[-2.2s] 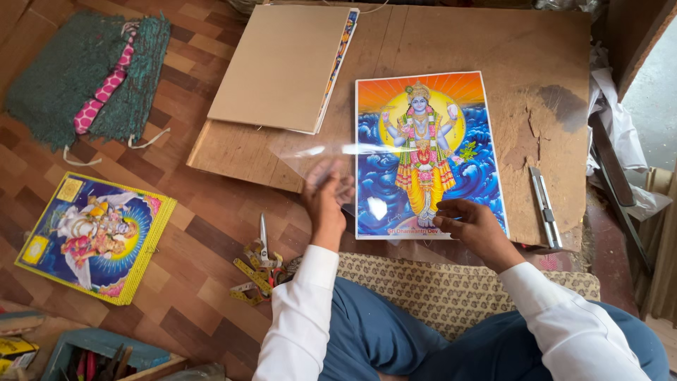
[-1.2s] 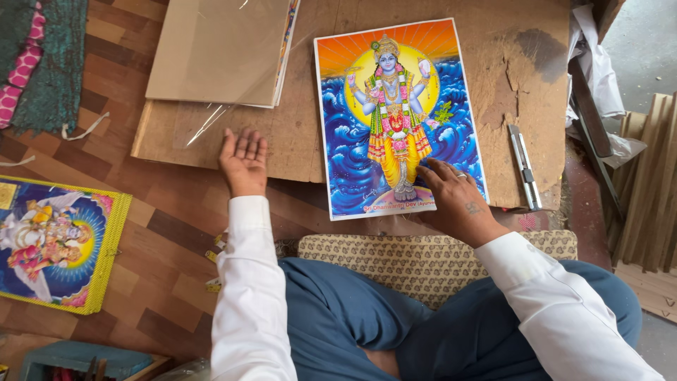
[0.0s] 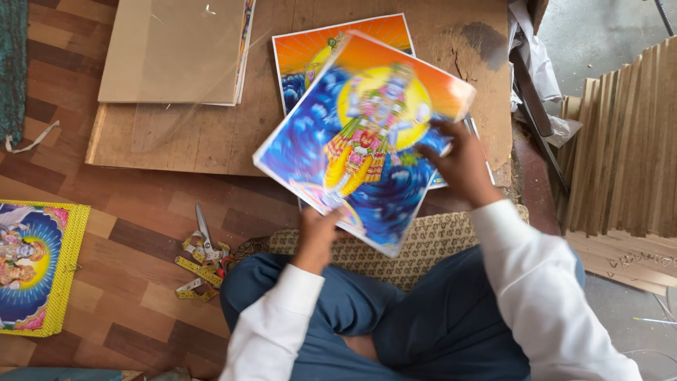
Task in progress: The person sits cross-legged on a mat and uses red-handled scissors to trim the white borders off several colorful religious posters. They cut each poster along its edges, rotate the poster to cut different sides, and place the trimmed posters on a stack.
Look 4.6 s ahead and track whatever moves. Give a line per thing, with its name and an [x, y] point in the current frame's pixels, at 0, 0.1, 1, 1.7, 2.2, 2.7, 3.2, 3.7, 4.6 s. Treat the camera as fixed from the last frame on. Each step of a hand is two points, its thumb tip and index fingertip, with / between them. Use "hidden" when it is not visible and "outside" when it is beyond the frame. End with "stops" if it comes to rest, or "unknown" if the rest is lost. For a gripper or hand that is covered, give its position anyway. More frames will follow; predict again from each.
colorful blue and orange deity poster: [367, 140] [363, 139] [354, 181] [373, 126] [344, 127] [344, 127] [346, 123] [353, 125] [351, 130]
red-handled scissors: [207, 243] [207, 243] [207, 243] [221, 231] [199, 236] [383, 261] [437, 276] [420, 263] [415, 252]
yellow and white measuring tape: [201, 269] [201, 269] [201, 269] [201, 269] [217, 264] [289, 234] stops
left hand: [342, 210]/[339, 200] [308, 191]/[303, 180] [413, 259]/[427, 270] [221, 211]/[208, 210] [197, 221]/[193, 225] [379, 204]/[389, 207] [395, 207]/[400, 208] [398, 207]/[403, 211] [406, 206]/[405, 202]
right hand: [418, 150]/[432, 123] [455, 124]/[487, 96] [437, 170]/[452, 160] [446, 156]/[451, 156] [376, 198]/[379, 180] [405, 288]/[392, 256] [449, 280]/[421, 274] [429, 274]/[414, 268] [418, 271]/[413, 255]

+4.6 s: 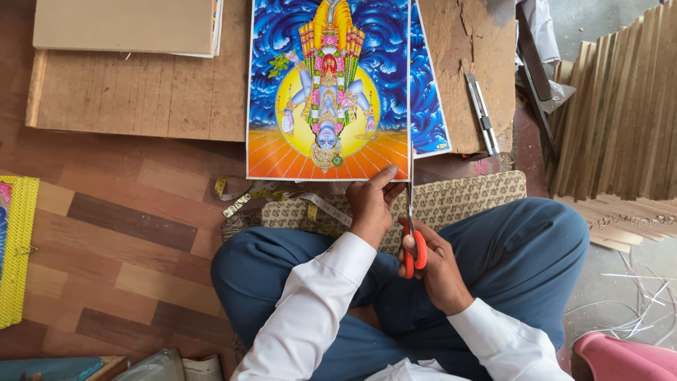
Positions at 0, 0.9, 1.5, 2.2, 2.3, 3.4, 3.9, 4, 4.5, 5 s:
colorful blue and orange deity poster: [330, 80] [332, 83] [335, 83] [334, 86] [334, 88] [346, 92] [357, 101] [351, 102] [351, 102] [355, 111]
red-handled scissors: [410, 217] [412, 217] [415, 219] [413, 214] [413, 209] [418, 195] [427, 183] [425, 182] [425, 179] [427, 165]
left hand: [391, 168]/[389, 164] [395, 169]/[393, 164] [398, 170]/[394, 164] [398, 172]/[394, 171] [398, 175]/[394, 175] [403, 183]/[403, 186] [406, 194]/[404, 191] [405, 195]/[404, 191] [405, 194]/[403, 191] [400, 213]/[397, 203]
right hand: [408, 236]/[398, 220] [408, 235]/[401, 219] [408, 238]/[405, 221] [409, 232]/[401, 219] [412, 223]/[403, 211] [414, 207]/[407, 199] [426, 187]/[414, 194] [423, 185]/[411, 189] [421, 184]/[412, 180] [427, 170]/[422, 184]

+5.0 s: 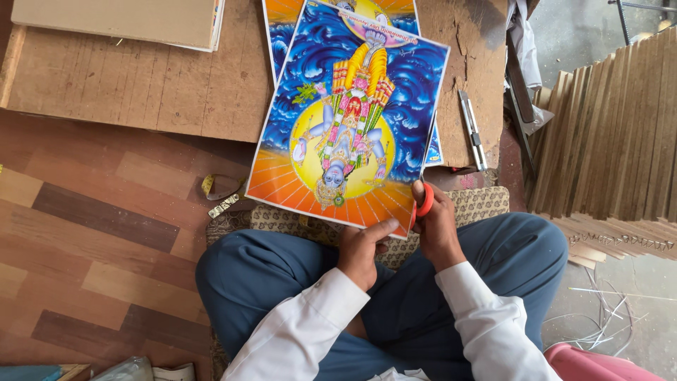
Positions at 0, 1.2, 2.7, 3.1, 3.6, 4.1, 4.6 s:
colorful blue and orange deity poster: [351, 119] [355, 129] [352, 151] [352, 155] [357, 112] [309, 85] [310, 87]
red-handled scissors: [422, 178] [433, 161] [444, 150] [449, 147] [522, 147] [451, 187] [412, 231]
left hand: [390, 222]/[387, 212] [394, 236]/[389, 224] [377, 263]/[378, 251] [370, 273]/[372, 266] [329, 209]/[328, 184] [233, 128]/[198, 112] [384, 178]/[384, 178]
right hand: [419, 182]/[412, 195] [429, 162]/[424, 180] [438, 150]/[429, 164] [447, 148]/[439, 163] [498, 152]/[501, 145] [446, 194]/[430, 189] [415, 240]/[395, 235]

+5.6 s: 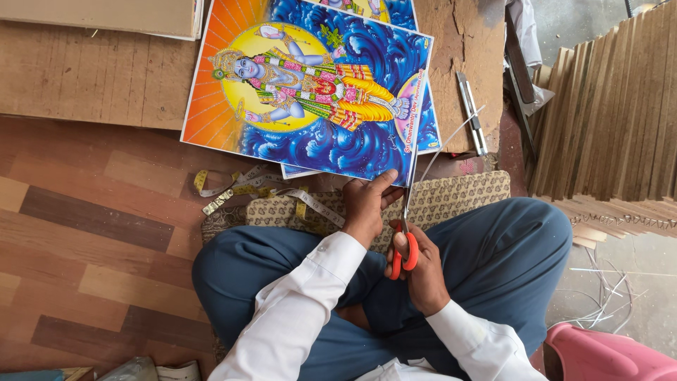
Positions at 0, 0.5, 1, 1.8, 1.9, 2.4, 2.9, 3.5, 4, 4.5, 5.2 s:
colorful blue and orange deity poster: [309, 85] [311, 85] [312, 87] [322, 90] [320, 91] [321, 91] [318, 96] [318, 102] [315, 107] [313, 120] [315, 125]
red-handled scissors: [404, 222] [406, 222] [406, 223] [411, 211] [411, 210] [412, 209] [414, 199] [415, 196] [414, 193] [416, 186] [420, 179]
left hand: [392, 173]/[391, 169] [392, 173]/[390, 168] [393, 173]/[391, 169] [397, 183]/[388, 172] [398, 184]/[390, 172] [399, 184]/[391, 173] [397, 189]/[392, 180] [395, 199]/[389, 185] [390, 205]/[386, 194] [385, 221]/[381, 204] [381, 231]/[377, 212]
right hand: [400, 233]/[389, 224] [398, 236]/[390, 224] [398, 236]/[391, 223] [406, 222]/[395, 216] [406, 220]/[395, 214] [404, 220]/[395, 212] [409, 204]/[401, 214] [412, 201]/[400, 207] [407, 201]/[398, 200] [409, 192]/[399, 197] [412, 182]/[403, 185]

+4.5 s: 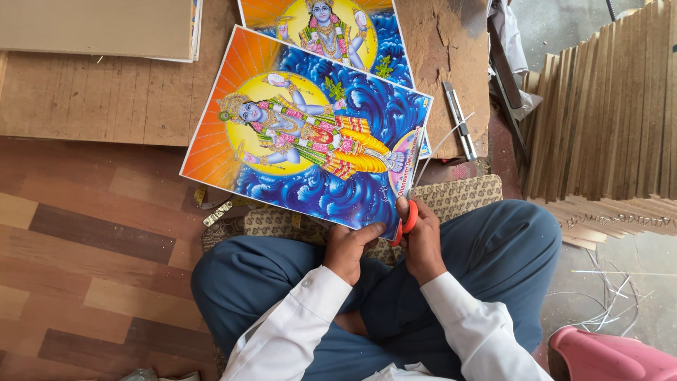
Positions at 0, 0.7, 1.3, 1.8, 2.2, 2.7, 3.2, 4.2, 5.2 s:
colorful blue and orange deity poster: [308, 132] [309, 137] [308, 147] [324, 98] [333, 117] [335, 97] [300, 99] stops
red-handled scissors: [409, 193] [413, 186] [416, 183] [444, 185] [408, 213] [402, 238] [392, 246] [390, 234] [390, 236]
left hand: [381, 228]/[377, 211] [377, 237]/[372, 219] [368, 249]/[365, 234] [304, 213]/[306, 203] [353, 222]/[331, 215] [345, 190]/[342, 194] [358, 184]/[357, 179] stops
right hand: [402, 199]/[393, 203] [405, 188]/[397, 191] [409, 185]/[400, 189] [428, 191]/[428, 185] [401, 226]/[394, 212] [395, 255]/[388, 240] [394, 258]/[378, 252] [384, 247]/[375, 238] [381, 252]/[379, 237]

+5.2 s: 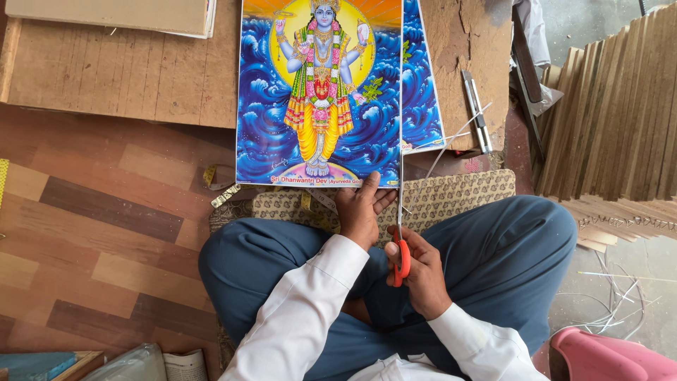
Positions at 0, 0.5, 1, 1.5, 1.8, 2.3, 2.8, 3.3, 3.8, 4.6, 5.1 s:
colorful blue and orange deity poster: [320, 85] [325, 88] [327, 90] [326, 106] [327, 105] [329, 113] [328, 114] [333, 125] [340, 133] [344, 137] [344, 141]
red-handled scissors: [399, 229] [402, 212] [403, 212] [400, 201] [400, 202] [403, 193] [402, 192] [408, 183] [418, 166] [430, 150] [437, 143]
left hand: [374, 173]/[372, 168] [377, 182]/[375, 180] [378, 183]/[375, 180] [373, 200]/[373, 198] [374, 201]/[374, 199] [373, 211]/[376, 212] [371, 214]/[373, 213] [372, 224]/[373, 221] [371, 233]/[370, 230] [371, 238]/[372, 238] [368, 244]/[369, 244]
right hand: [389, 244]/[388, 229] [395, 224]/[387, 216] [394, 224]/[388, 216] [395, 211]/[388, 216] [394, 213]/[385, 210] [396, 202]/[387, 202] [397, 201]/[389, 205] [402, 190]/[396, 196] [413, 171]/[409, 186] [422, 155]/[422, 174] [430, 144]/[427, 162]

